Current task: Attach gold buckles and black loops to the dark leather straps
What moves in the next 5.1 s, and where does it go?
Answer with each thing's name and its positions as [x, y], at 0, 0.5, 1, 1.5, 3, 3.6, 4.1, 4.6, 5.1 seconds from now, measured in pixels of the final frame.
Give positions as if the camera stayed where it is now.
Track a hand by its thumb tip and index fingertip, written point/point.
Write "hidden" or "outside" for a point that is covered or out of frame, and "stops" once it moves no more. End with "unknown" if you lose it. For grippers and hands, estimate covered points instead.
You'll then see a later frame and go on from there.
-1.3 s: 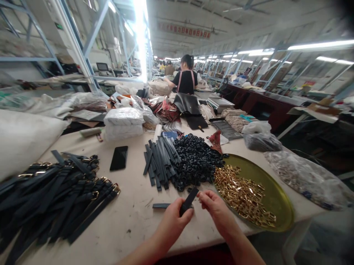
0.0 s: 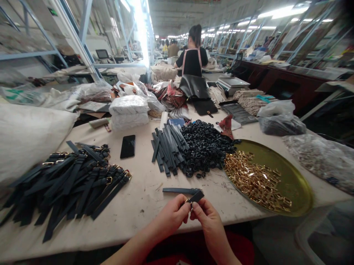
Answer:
dark leather strap: [191, 201] [190, 208] [185, 200] [185, 194] [184, 210] [191, 215] [193, 220] [195, 220] [194, 226]
gold buckle: [191, 207] [188, 207] hidden hidden [190, 205] [204, 205] hidden hidden hidden
small black loop: hidden hidden [198, 176] [194, 188] [195, 211] [194, 214] [196, 219] [197, 220] [196, 226]
left hand: [193, 203]/[192, 213] [193, 211]/[189, 220] [190, 202]/[191, 204] [190, 192]/[190, 198] [191, 209]/[188, 200] [195, 216]/[197, 217] [196, 219]/[196, 218] [196, 219]/[195, 217] [195, 227]/[194, 224]
right hand: [194, 203]/[193, 206] [191, 210]/[193, 212] [201, 179]/[199, 180] [198, 189]/[196, 191] [198, 205]/[192, 205] [198, 203]/[201, 203] [200, 213]/[201, 214] [202, 216]/[202, 217] [197, 224]/[198, 228]

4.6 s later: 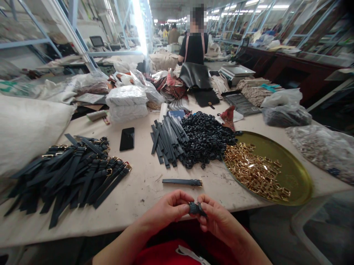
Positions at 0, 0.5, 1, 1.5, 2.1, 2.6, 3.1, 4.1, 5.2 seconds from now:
dark leather strap: [191, 209] [191, 215] [191, 216] [189, 213] [172, 186] stops
dark leather strap: hidden hidden hidden hidden [154, 150] [193, 188] [179, 215] [183, 214] [192, 200]
small black loop: [194, 209] [193, 215] [194, 216] [192, 213] hidden hidden hidden hidden hidden
small black loop: hidden hidden hidden hidden hidden hidden [200, 165] [206, 189] [198, 194]
left hand: [194, 208]/[192, 206] [193, 216]/[192, 212] [187, 216]/[189, 216] [187, 215]/[187, 222] [156, 148]/[155, 144] [175, 201]/[175, 204] [187, 204]/[190, 199] [189, 207]/[196, 198] [192, 200]/[195, 208]
right hand: [200, 205]/[200, 206] [195, 213]/[196, 216] [198, 215]/[193, 216] [194, 214]/[190, 205] [187, 186]/[186, 181] [211, 175]/[208, 174] [201, 167]/[201, 168] [209, 189]/[209, 192] [201, 194]/[199, 190]

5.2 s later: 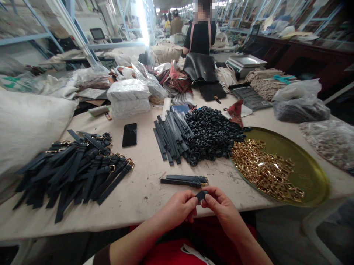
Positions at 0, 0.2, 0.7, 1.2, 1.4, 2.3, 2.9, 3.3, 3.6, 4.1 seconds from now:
dark leather strap: [197, 199] [197, 202] [200, 193] [198, 195] [198, 196] [195, 196] [194, 194] [195, 193] [196, 196] [195, 201]
gold buckle: hidden hidden hidden [239, 162] [239, 162] [208, 185] [198, 189] [194, 192] [192, 196] [191, 201]
small black loop: [204, 194] [199, 201] hidden hidden hidden hidden hidden hidden hidden hidden
left hand: [198, 200]/[200, 208] [197, 202]/[195, 212] [198, 196]/[200, 188] [199, 197]/[198, 204] [198, 199]/[199, 207] [194, 199]/[197, 206] [196, 200]/[198, 203] [198, 193]/[194, 200] [197, 197]/[191, 201] [196, 206]/[190, 209]
right hand: [207, 193]/[205, 190] [201, 201]/[200, 197] [199, 198]/[195, 194] [238, 163]/[239, 167] [237, 164]/[240, 165] [211, 187]/[207, 183] [200, 194]/[196, 181] [199, 193]/[195, 192] [197, 199]/[196, 200] [197, 203]/[198, 205]

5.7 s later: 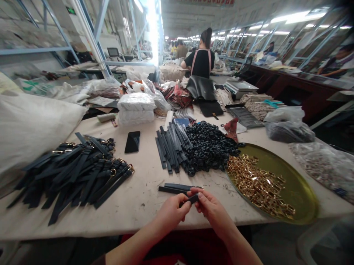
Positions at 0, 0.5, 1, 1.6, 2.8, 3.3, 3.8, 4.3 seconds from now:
dark leather strap: [190, 200] [190, 204] [190, 208] [188, 204] [192, 221] [193, 232] [195, 230] [194, 225]
gold buckle: hidden hidden hidden [185, 202] [199, 214] hidden hidden hidden
small black loop: [198, 196] [196, 200] [195, 205] [190, 203] [194, 221] [194, 232] [197, 230] [197, 225]
left hand: [191, 202]/[191, 209] [191, 206]/[193, 213] [191, 209]/[191, 218] [189, 204]/[191, 201] [198, 225]/[202, 216] [195, 233]/[191, 244] [193, 234]/[188, 243] [195, 229]/[191, 241]
right hand: [199, 193]/[193, 190] [198, 196]/[196, 190] [198, 200]/[197, 202] [201, 201]/[194, 203] [198, 213]/[198, 216] [197, 228]/[198, 232] [203, 226]/[195, 221] [202, 226]/[195, 218]

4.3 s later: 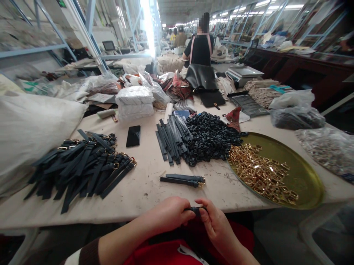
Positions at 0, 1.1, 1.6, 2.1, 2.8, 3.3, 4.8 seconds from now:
dark leather strap: [193, 211] [68, 138] hidden hidden hidden hidden hidden
dark leather strap: hidden hidden hidden hidden [166, 214] [193, 237] [202, 181]
left hand: [194, 214]/[190, 224] [79, 153]/[81, 142] [144, 143]/[145, 140] unknown

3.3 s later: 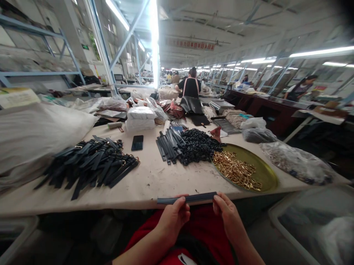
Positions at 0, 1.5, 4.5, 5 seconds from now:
dark leather strap: [188, 199] [194, 171] hidden hidden
left hand: [185, 198]/[185, 195] [197, 169]/[197, 170] unknown
right hand: [214, 195]/[217, 205] [204, 154]/[202, 152] [224, 158]/[222, 158] [219, 158]/[221, 157]

